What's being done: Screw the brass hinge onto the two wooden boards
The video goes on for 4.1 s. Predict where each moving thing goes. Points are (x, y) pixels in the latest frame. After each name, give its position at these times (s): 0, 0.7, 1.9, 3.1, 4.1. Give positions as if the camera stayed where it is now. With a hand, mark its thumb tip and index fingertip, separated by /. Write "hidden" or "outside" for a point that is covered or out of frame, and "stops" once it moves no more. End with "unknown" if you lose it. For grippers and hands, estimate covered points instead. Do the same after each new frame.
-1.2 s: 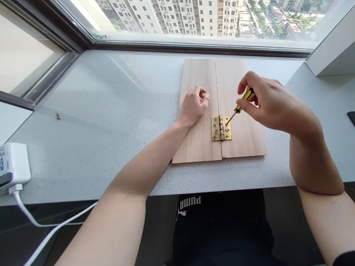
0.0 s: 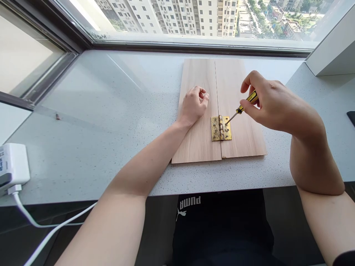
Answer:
left hand: (206, 96)/(206, 96) (207, 96)/(206, 96) (208, 96)/(206, 96) (207, 95)/(206, 96) (226, 125)/(227, 127)
right hand: (240, 103)/(238, 97) (237, 102)/(237, 94) (235, 111)/(238, 97) (234, 107)/(239, 99) (240, 108)/(240, 95)

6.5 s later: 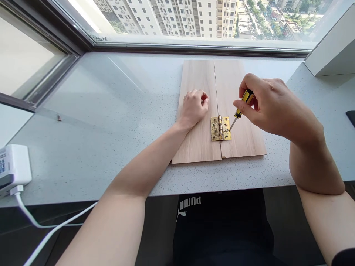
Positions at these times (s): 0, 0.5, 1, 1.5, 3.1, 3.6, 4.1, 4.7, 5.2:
yellow and black screwdriver: (242, 106) (238, 108) (231, 118) (224, 122) (233, 110) (231, 109) (229, 107) (234, 111) (233, 112)
right hand: (233, 104)/(233, 102) (229, 104)/(229, 103) (217, 103)/(224, 113) (209, 95)/(221, 122) (218, 88)/(232, 105) (209, 108)/(235, 123) (208, 94)/(230, 107) (222, 101)/(228, 104) (224, 106)/(226, 105)

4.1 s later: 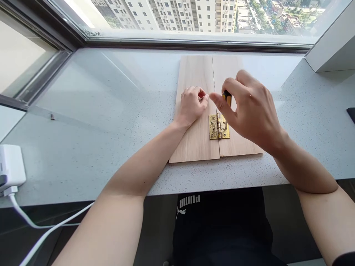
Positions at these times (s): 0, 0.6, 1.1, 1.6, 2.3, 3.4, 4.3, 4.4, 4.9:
yellow and black screwdriver: (227, 105) (232, 108) (231, 110) (234, 109) (232, 107) (233, 107) (237, 110) stops
right hand: (205, 91)/(228, 104) (220, 99)/(226, 101) (222, 104)/(225, 103) (226, 104)/(223, 103) (222, 101)/(225, 102) (222, 102)/(227, 105) (229, 104)/(225, 102) (226, 101)/(229, 103) (224, 106)/(230, 105)

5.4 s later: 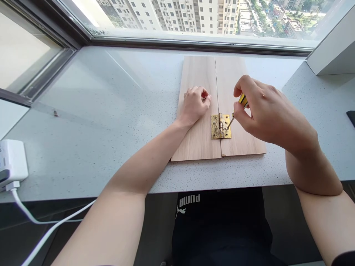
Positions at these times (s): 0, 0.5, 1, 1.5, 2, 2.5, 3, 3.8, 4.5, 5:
right hand: (230, 101)/(232, 102) (231, 104)/(231, 103) (228, 107)/(230, 104) (231, 106)/(232, 102) (229, 114)/(229, 105) (231, 107)/(231, 105) (236, 107)/(228, 104) (234, 100)/(234, 100) (236, 108)/(232, 103) (240, 106)/(233, 102)

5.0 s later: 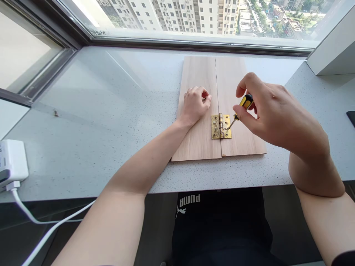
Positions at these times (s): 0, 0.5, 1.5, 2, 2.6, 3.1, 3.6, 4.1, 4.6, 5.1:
yellow and black screwdriver: (242, 108) (245, 107) (244, 101) (244, 107) (239, 115) (234, 119) (231, 122) (232, 121) stops
small metal screw: (228, 129) (228, 129) (225, 118) hidden hidden hidden hidden hidden hidden hidden
left hand: (209, 97)/(208, 99) (222, 108)/(223, 106) (234, 122)/(222, 122) (210, 91)/(209, 90) (208, 96)/(208, 97) stops
right hand: (240, 106)/(233, 102) (236, 104)/(236, 100) (244, 94)/(240, 96) (244, 103)/(239, 103) (238, 111)/(238, 113) (235, 118)/(228, 119) (228, 121)/(224, 124) (196, 109)/(221, 129) (198, 120)/(221, 135) (221, 114)/(222, 117)

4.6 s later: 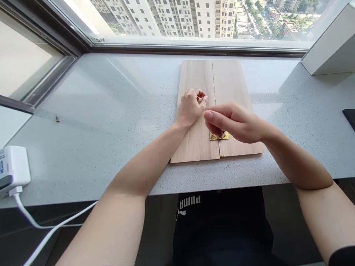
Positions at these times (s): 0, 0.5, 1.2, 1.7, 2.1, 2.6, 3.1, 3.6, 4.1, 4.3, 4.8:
right hand: (195, 122)/(218, 136) (219, 115)/(220, 118) (218, 115)/(228, 119) (219, 113)/(228, 114) (225, 118)/(214, 118) (222, 120)/(218, 119) (218, 113)/(228, 118) (223, 118)/(221, 118) (229, 123)/(217, 121) (220, 117)/(225, 117) (227, 118)/(219, 119)

